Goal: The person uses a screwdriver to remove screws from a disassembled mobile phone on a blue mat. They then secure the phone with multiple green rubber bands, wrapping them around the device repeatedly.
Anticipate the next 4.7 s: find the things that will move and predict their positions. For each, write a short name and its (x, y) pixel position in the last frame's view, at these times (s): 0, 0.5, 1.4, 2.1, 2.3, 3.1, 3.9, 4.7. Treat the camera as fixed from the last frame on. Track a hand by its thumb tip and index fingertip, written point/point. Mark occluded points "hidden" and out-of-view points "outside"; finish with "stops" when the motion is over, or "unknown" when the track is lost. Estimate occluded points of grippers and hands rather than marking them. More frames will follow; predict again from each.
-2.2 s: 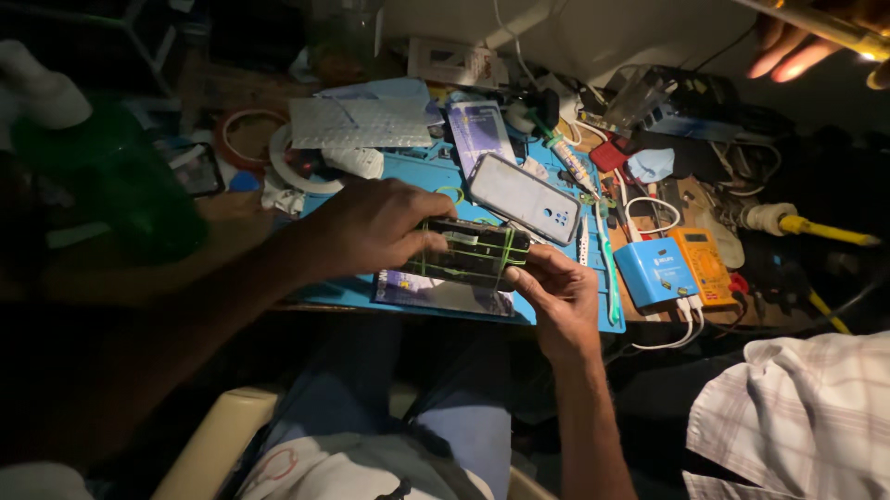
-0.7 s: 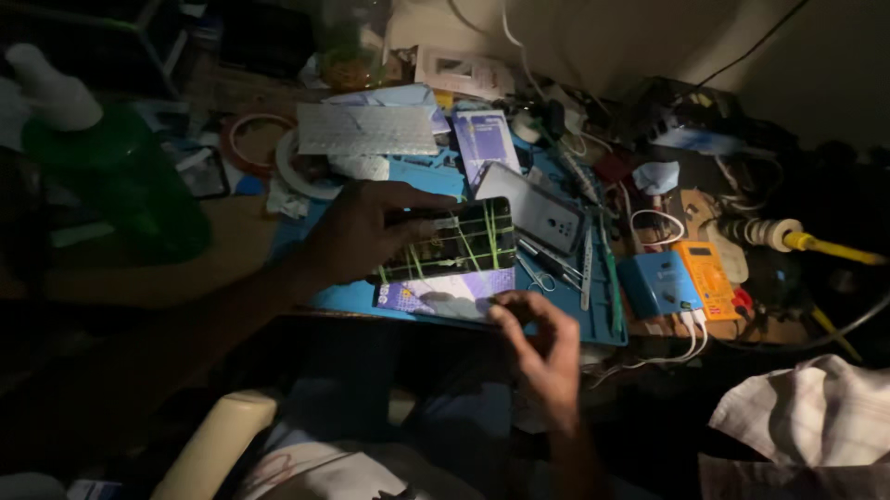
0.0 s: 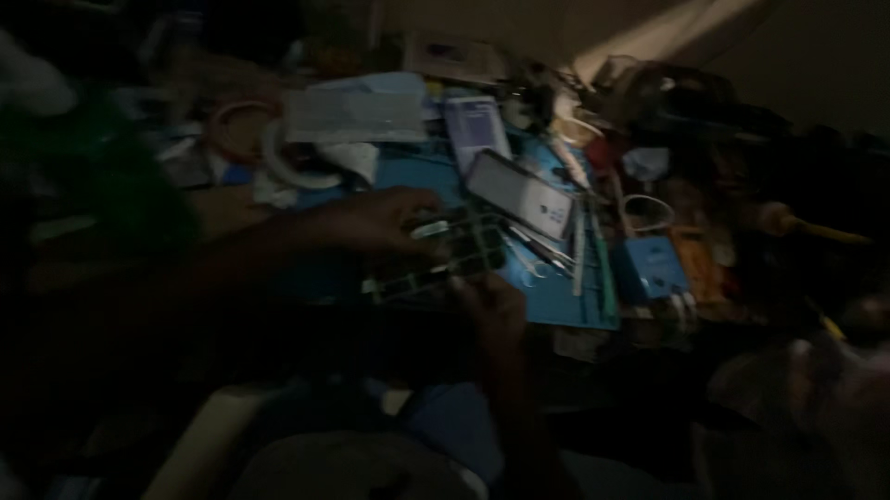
black phone wrapped in green bands: (435, 256) (305, 156) (445, 280) (422, 224) (451, 321) (384, 244) (464, 327) (435, 295)
green rubber band: hidden hidden hidden (492, 347) (504, 381) (431, 349) hidden hidden
left hand: (438, 257)/(439, 226) (393, 202)/(366, 161) (431, 303)/(409, 265) (427, 250)/(433, 199) (425, 332)/(413, 300) (379, 267)/(383, 240) (443, 330)/(446, 309) (442, 299)/(449, 283)
right hand: (451, 281)/(447, 283) (459, 309)/(463, 299) (423, 387)/(422, 329) (440, 398)/(424, 359) (465, 412)/(435, 365) (439, 423)/(450, 411) (462, 391)/(454, 334) (474, 312)/(495, 301)

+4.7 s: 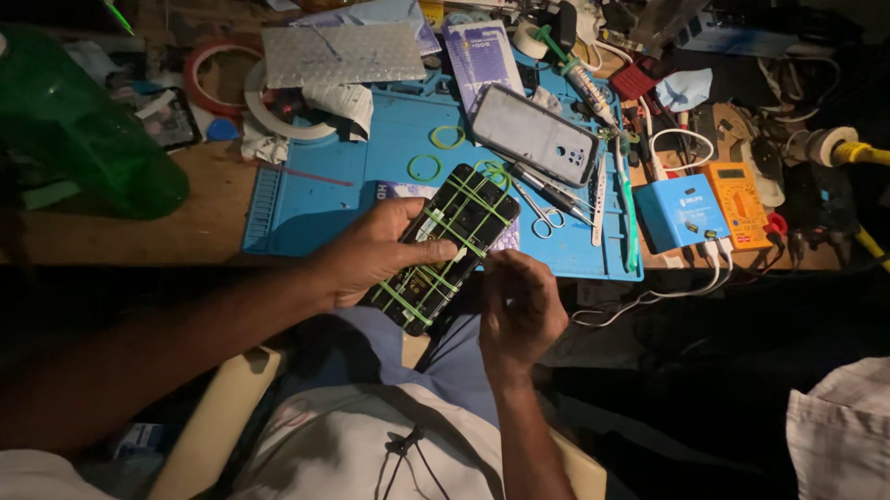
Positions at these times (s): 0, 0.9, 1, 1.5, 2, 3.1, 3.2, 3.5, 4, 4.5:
black phone wrapped in green bands: (445, 247) (452, 226) (455, 225) (441, 225) (391, 211) (450, 200) (446, 209) (410, 198) (393, 205) (360, 200)
gray phone case with black rim: (534, 135) (534, 135) (534, 135) (534, 135) (534, 135) (534, 135) (534, 135) (534, 135) (534, 135) (599, 80)
left hand: (452, 251)/(461, 235) (431, 210)/(454, 213) (430, 210)/(453, 211) (402, 204)/(444, 200) (346, 203)/(412, 174) (452, 224)/(443, 164) (454, 234)/(444, 165) (394, 190)/(441, 165) (357, 178)/(407, 149) (308, 168)/(370, 141)
right hand: (488, 266)/(510, 252) (476, 256)/(477, 246) (480, 252)/(479, 241) (463, 256)/(475, 221) (391, 306)/(425, 228) (497, 228)/(472, 152) (521, 168)/(471, 112) (446, 225)/(457, 198) (453, 257)/(481, 184) (610, 145)/(605, 137)

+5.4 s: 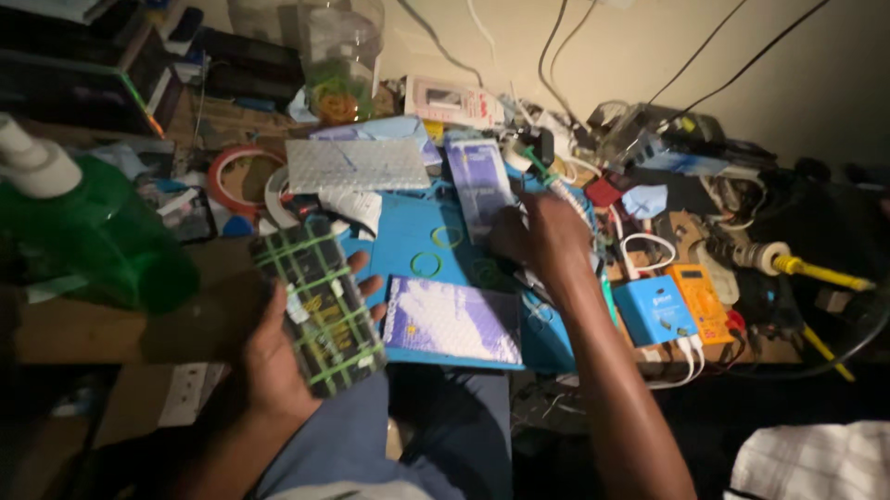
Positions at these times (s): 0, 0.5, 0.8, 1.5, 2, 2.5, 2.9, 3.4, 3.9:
black phone wrapped in green bands: (318, 306) (325, 304) (326, 303) (323, 295) (331, 297) (311, 260) (353, 180) (426, 184) (424, 141)
gray phone case with black rim: (566, 223) (553, 245) (553, 245) (553, 245) (523, 218) (497, 196) (419, 168) (433, 193) hidden
bubble wrap sleeve: (359, 164) (359, 164) (347, 159) (631, 163) (547, 251) (506, 185) (413, 155) (433, 190) (428, 147)
left hand: (278, 275)/(336, 240) (273, 273)/(336, 240) (281, 282)/(334, 245) (290, 273)/(344, 242) (293, 270)/(348, 238) (256, 234)/(327, 204) (351, 172)/(344, 139) (283, 339)/(282, 271) (308, 391)/(314, 344)
right hand: (508, 213)/(514, 190) (472, 342)/(461, 265) (425, 185)/(400, 150) (594, 210)/(598, 200) (596, 262)/(593, 245) (560, 187)/(567, 164) (400, 250)/(401, 217) (465, 172)/(483, 163) (477, 330)/(477, 295)

